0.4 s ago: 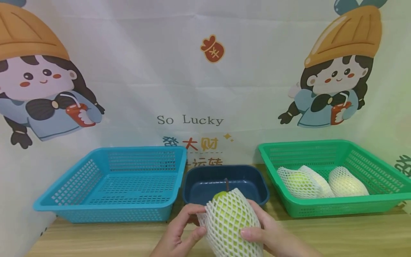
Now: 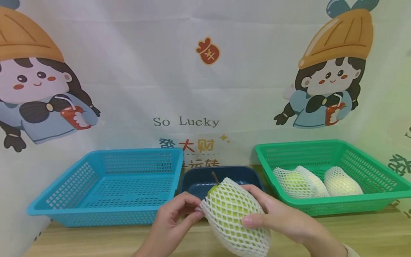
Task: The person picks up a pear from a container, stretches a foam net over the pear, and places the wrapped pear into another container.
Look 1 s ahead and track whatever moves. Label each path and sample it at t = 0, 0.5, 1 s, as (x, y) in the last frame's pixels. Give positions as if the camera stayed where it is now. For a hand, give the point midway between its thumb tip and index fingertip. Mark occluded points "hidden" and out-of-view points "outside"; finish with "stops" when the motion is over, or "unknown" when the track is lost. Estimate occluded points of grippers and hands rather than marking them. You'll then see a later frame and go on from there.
green pear in white foam net: (236, 216) (266, 174) (327, 152)
left hand: (200, 203) (198, 183) (203, 194)
right hand: (230, 194) (261, 161) (314, 148)

